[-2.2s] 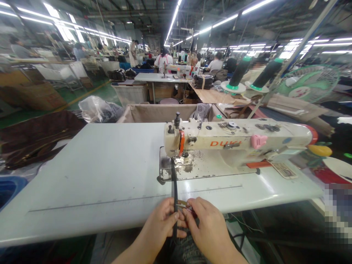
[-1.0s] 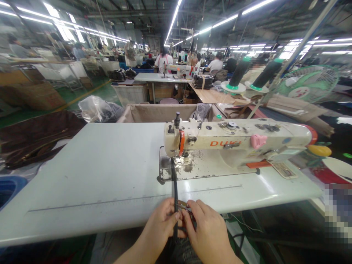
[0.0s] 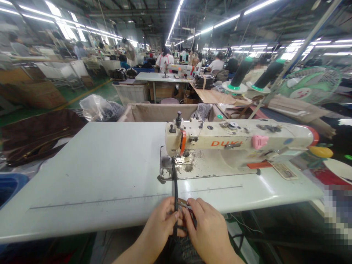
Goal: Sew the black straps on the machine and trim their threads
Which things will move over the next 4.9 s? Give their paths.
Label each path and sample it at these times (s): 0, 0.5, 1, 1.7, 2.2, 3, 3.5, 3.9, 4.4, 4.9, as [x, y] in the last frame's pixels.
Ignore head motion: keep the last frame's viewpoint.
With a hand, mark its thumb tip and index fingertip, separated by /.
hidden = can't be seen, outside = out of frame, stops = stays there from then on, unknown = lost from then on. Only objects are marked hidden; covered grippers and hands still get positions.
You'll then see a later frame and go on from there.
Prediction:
pink-handled thread snips: [186, 205] [186, 206] [185, 205] [186, 203] [186, 204] [186, 200] [187, 197] [185, 199] [189, 203] [193, 205]
right hand: [189, 205]/[186, 206] [188, 206]/[185, 206] [188, 205]/[184, 205] [189, 204]/[186, 203] [188, 203]/[185, 204] [182, 201]/[183, 207] [184, 199]/[187, 206] [182, 197]/[183, 209] [185, 204]/[191, 213] [189, 206]/[194, 215]

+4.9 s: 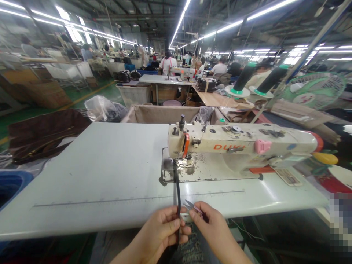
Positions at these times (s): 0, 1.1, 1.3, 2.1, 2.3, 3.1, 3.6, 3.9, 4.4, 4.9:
pink-handled thread snips: [194, 209] [191, 208] [191, 208] [212, 187] [207, 187] [209, 187] [207, 198] [198, 206] [193, 210] [190, 211]
left hand: [185, 218]/[186, 212] [184, 219]/[177, 202] [186, 224]/[179, 203] [184, 216]/[183, 207] [184, 214]/[183, 204] [178, 206]/[182, 205] [184, 211]/[184, 205] [185, 212]/[178, 210] [182, 212]/[173, 204] [180, 209]/[175, 204]
right hand: [190, 210]/[195, 219] [190, 210]/[189, 213] [191, 209]/[190, 213] [210, 191]/[213, 180] [206, 193]/[206, 184] [207, 189]/[208, 182] [209, 196]/[203, 195] [201, 202]/[194, 203] [189, 211]/[188, 214] [189, 210]/[189, 210]

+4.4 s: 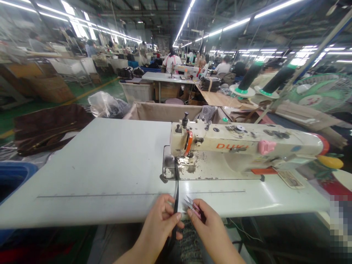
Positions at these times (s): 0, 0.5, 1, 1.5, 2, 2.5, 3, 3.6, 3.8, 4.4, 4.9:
left hand: [182, 210]/[173, 201] [181, 206]/[176, 201] [180, 206]/[177, 206] [180, 207]/[178, 207] [181, 208]/[178, 207] [183, 208]/[179, 207] [181, 207]/[177, 206] [181, 206]/[176, 204] [181, 207]/[177, 203] [182, 207]/[179, 205] [182, 208]/[179, 206]

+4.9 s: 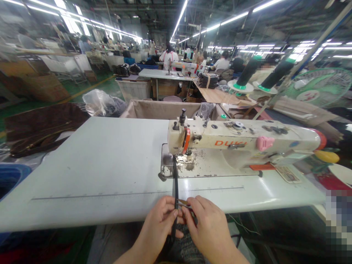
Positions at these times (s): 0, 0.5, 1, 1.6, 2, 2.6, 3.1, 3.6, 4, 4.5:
black strap: [177, 199] [175, 198] [178, 199] [183, 200] [195, 200] [202, 182] [196, 184] stops
pink-handled thread snips: [186, 204] [185, 205] [191, 203] [195, 217] [208, 210] [211, 183] [204, 188] [200, 189] stops
left hand: [181, 206]/[178, 204] [180, 205]/[175, 203] [179, 203]/[181, 200] [193, 204]/[187, 205] [185, 186]/[194, 185] [188, 183]/[192, 184] [188, 182]/[192, 183] [188, 181]/[193, 184] [187, 182]/[192, 183] [186, 182]/[191, 184]
right hand: [188, 206]/[186, 209] [185, 204]/[185, 209] [184, 204]/[186, 206] [184, 219]/[183, 224] [199, 207]/[209, 217] [204, 180]/[209, 190] [202, 187]/[200, 185] [202, 192]/[202, 185] stops

